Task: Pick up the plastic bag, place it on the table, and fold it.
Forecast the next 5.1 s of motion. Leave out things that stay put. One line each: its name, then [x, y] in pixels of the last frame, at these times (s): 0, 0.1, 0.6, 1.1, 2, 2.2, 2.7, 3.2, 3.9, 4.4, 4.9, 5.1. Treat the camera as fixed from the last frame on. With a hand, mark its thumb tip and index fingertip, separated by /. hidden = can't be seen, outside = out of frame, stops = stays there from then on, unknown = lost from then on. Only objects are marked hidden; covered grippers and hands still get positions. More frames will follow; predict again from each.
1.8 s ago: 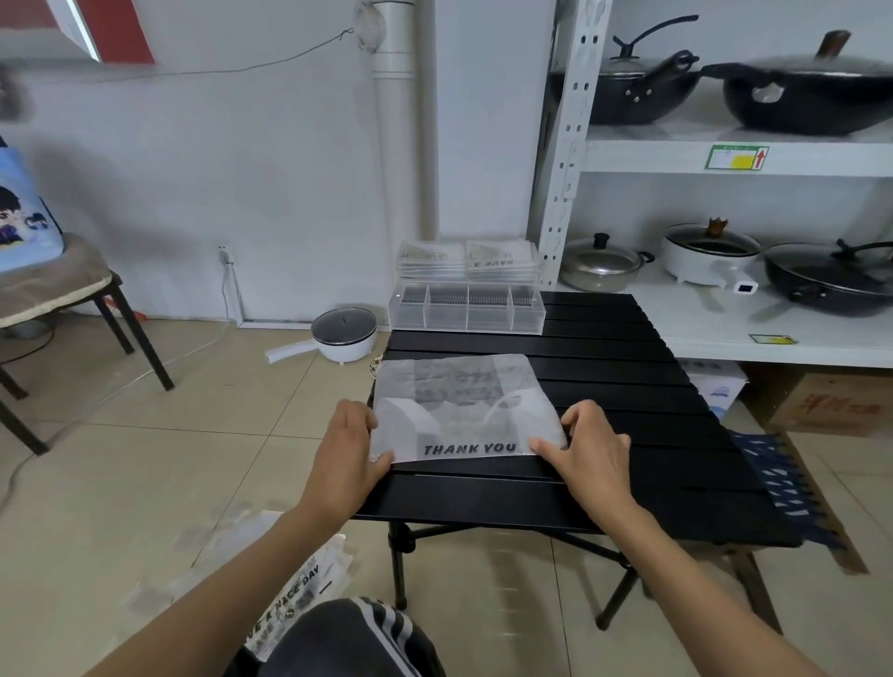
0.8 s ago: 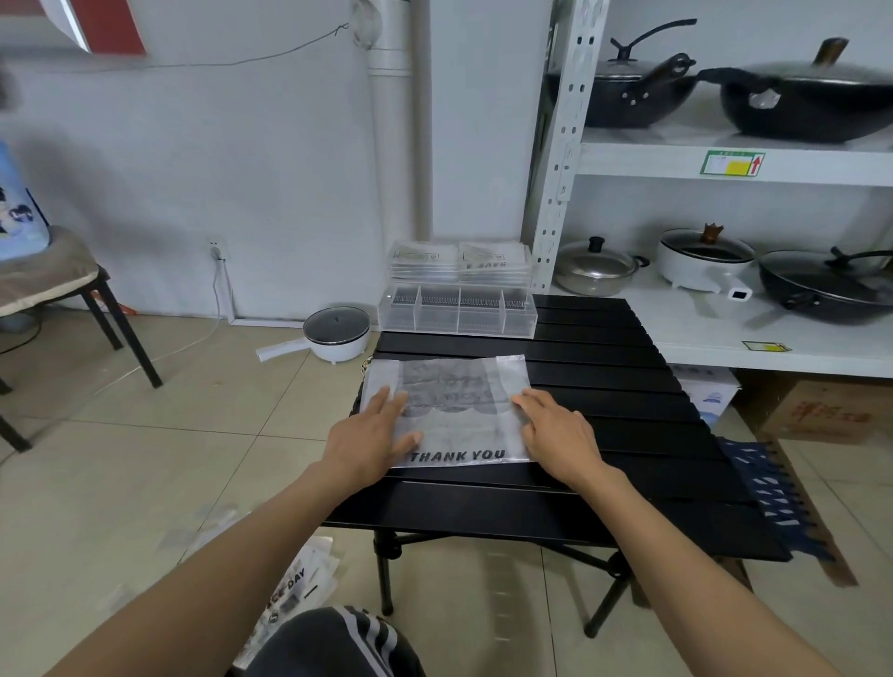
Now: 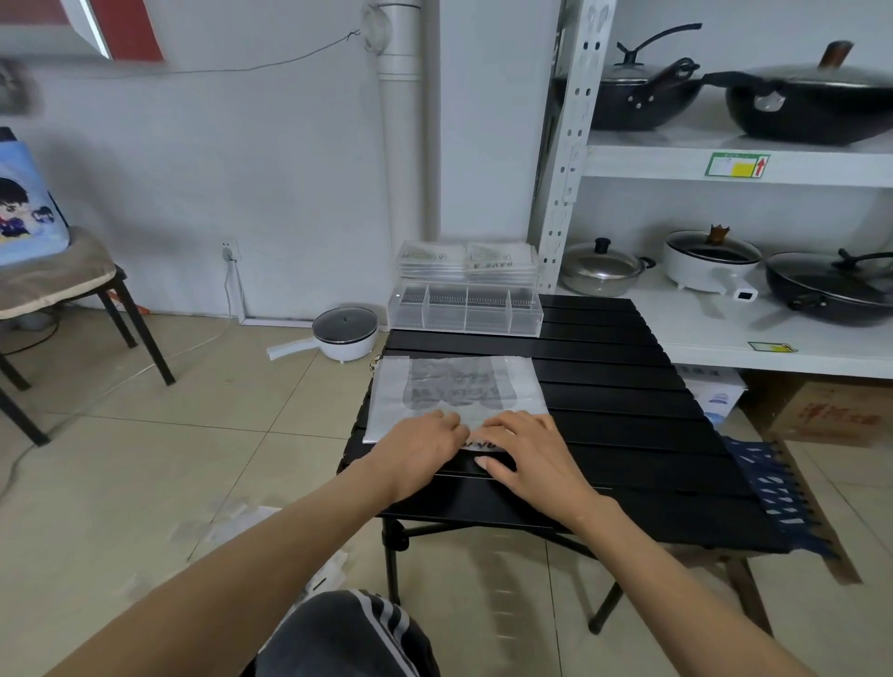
left hand: [433, 448]/[455, 438] [428, 447]/[449, 435] [433, 444]/[431, 449] [402, 459]/[407, 417] [384, 399]/[386, 413] [380, 398]/[379, 417] [381, 393]/[369, 381] [397, 408]/[392, 375] [436, 411]/[432, 393] [420, 430]/[446, 411] [420, 415]/[450, 396] [438, 427]/[452, 407]
right hand: [481, 457]/[473, 438] [492, 445]/[482, 437] [526, 443]/[510, 432] [544, 436]/[529, 431] [545, 398]/[544, 410] [551, 392]/[543, 400] [548, 393]/[556, 382] [543, 402]/[539, 399] [508, 404]/[502, 381] [506, 406]/[499, 380] [473, 416]/[460, 406] [475, 421]/[464, 418]

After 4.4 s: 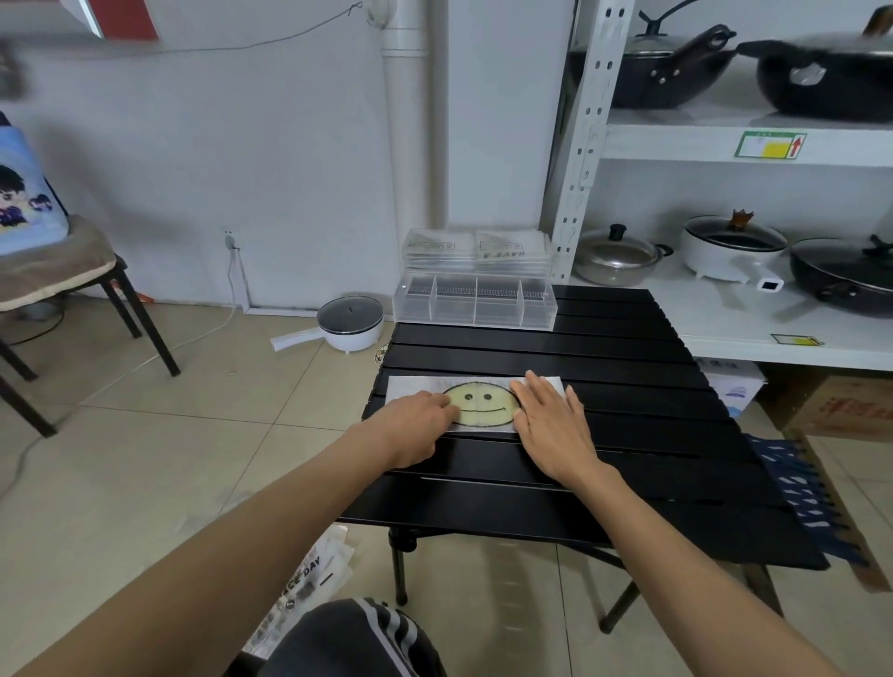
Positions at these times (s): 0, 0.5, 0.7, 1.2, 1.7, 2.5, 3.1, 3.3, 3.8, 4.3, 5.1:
white smiley-face plastic bag: [477, 403] [474, 398] [474, 409] [476, 415] [479, 412] [481, 413] [486, 413] [501, 412] [499, 382] [491, 404] [486, 400]
left hand: [428, 432]/[455, 411] [428, 416]/[459, 395] [447, 429]/[462, 408] [428, 420]/[426, 423] [401, 397]/[393, 397] [395, 407]/[406, 390] [468, 416]/[460, 401] [475, 420]/[479, 407] [471, 381]/[482, 378] [477, 426]/[486, 399] [472, 430]/[466, 428]
right hand: [519, 406]/[511, 378] [484, 417]/[470, 406] [486, 423]/[475, 420] [526, 425]/[526, 433] [556, 403]/[559, 407] [558, 418]/[556, 414] [545, 408]/[549, 412] [544, 411]/[550, 413] [560, 414]/[552, 398] [524, 462]/[518, 446] [492, 433]/[493, 432]

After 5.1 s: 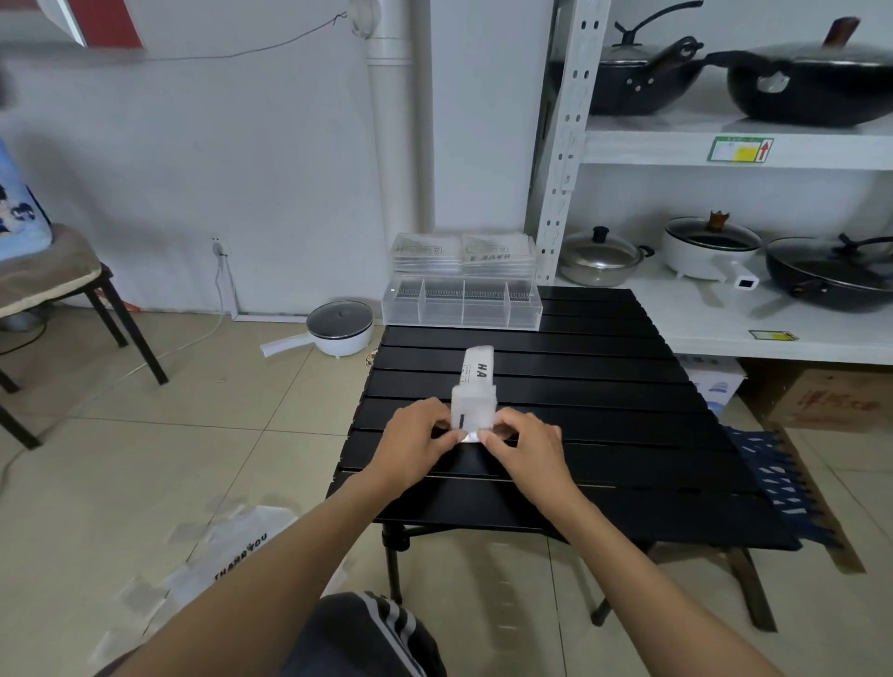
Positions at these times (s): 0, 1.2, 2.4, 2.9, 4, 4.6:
white smiley-face plastic bag: [474, 398] [489, 397] [490, 380] [478, 383] [479, 376] [414, 327]
left hand: [462, 427]/[456, 426] [466, 420]/[475, 397] [476, 393]/[471, 396] [471, 393]/[451, 358] [471, 389]/[483, 365] [397, 343]/[408, 310]
right hand: [480, 430]/[482, 429] [489, 426]/[502, 387] [500, 387]/[499, 388] [493, 387]/[499, 367] [500, 379]/[490, 368] [430, 326]/[421, 305]

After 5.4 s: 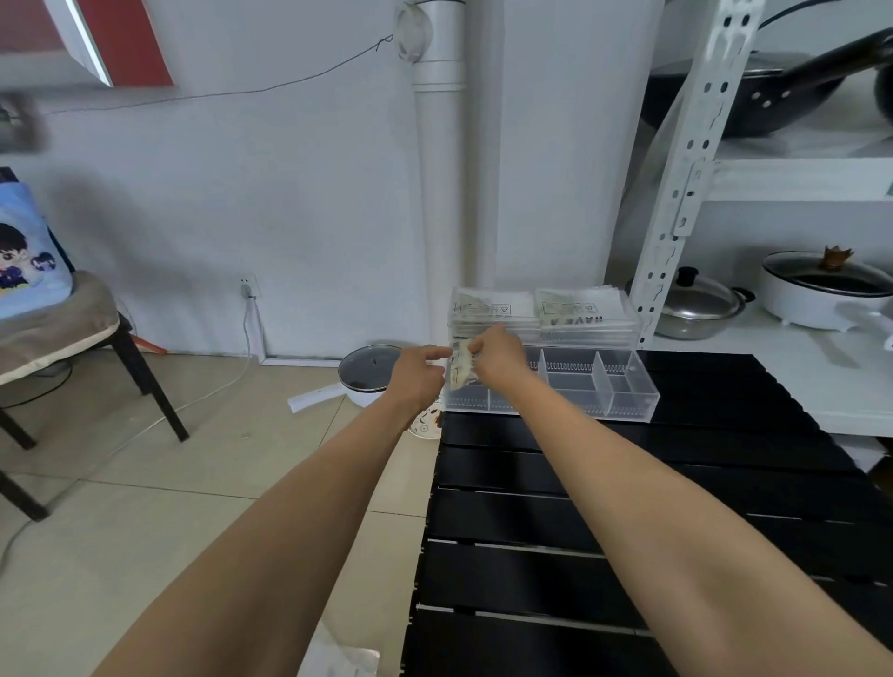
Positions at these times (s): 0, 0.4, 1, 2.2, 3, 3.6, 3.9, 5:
white smiley-face plastic bag: [462, 364] [454, 377] [455, 387] [467, 382] stops
white smiley-face plastic bag: [331, 659] [331, 659] [331, 659] [331, 659] outside outside outside [303, 527]
left hand: [432, 379]/[450, 351] [431, 380]/[446, 354] [431, 379]/[445, 352] outside/[169, 672] outside outside outside [139, 603]/[123, 619]
right hand: [488, 364]/[475, 358] [477, 365]/[470, 360] [473, 365]/[462, 367] [242, 640]/[236, 648] [303, 644]/[310, 639] [310, 644]/[316, 631] [313, 636]/[311, 630] [247, 541]/[273, 549]

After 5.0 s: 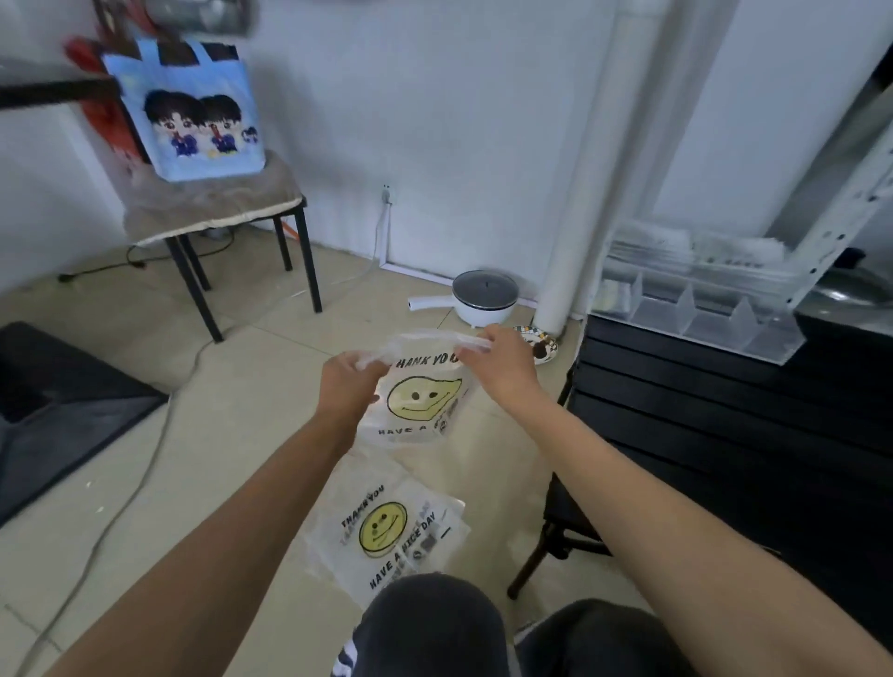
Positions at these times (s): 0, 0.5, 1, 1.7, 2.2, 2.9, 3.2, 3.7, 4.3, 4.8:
white smiley-face plastic bag: [423, 394] [544, 326] [657, 387] [651, 409] [649, 417] [651, 410] [648, 408] [652, 416] [635, 422] [629, 435]
left hand: [384, 367]/[379, 370] [532, 288]/[518, 279] [645, 436]/[674, 422] [657, 424]/[651, 439] [601, 474]/[635, 466] [623, 538]/[656, 454] [592, 513]/[651, 448] [615, 525]/[662, 468] [666, 487]/[667, 474] [619, 489]/[642, 475]
right hand: [459, 348]/[474, 359] [687, 314]/[686, 309] [804, 482]/[812, 450] [793, 546]/[804, 456] [804, 519]/[809, 525] outside/[871, 597] [866, 670]/[886, 552] [837, 639]/[854, 552] [860, 596]/outside [856, 570]/[819, 534]

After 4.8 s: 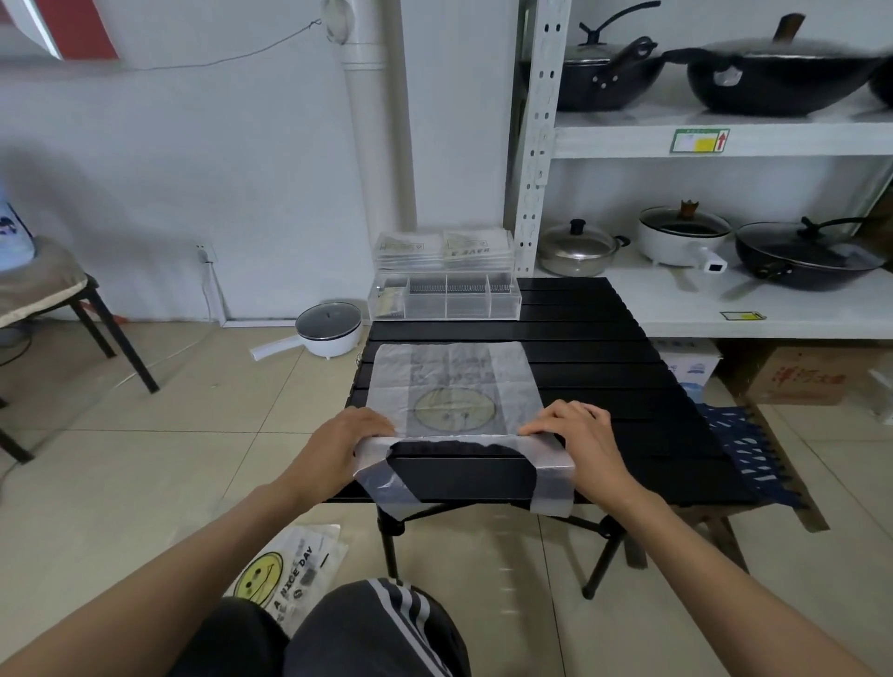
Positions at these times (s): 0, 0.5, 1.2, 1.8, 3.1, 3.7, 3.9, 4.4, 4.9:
white smiley-face plastic bag: [455, 409] [451, 395] [451, 391] [450, 392] [455, 402] [455, 422] [455, 419] [455, 403] [454, 414]
left hand: [383, 455]/[396, 437] [378, 433]/[366, 419] [391, 418]/[392, 406] [397, 422]/[397, 389] [421, 446]/[425, 444] [374, 462]/[390, 445] [387, 452]/[391, 432] [378, 413]/[353, 438] [364, 416]/[364, 430]
right hand: [551, 450]/[518, 434] [522, 423]/[543, 425] [543, 397]/[532, 395] [524, 389]/[511, 368] [468, 441]/[470, 449] [536, 447]/[520, 426] [536, 431]/[529, 429] [537, 409]/[539, 413] [545, 410]/[538, 406]

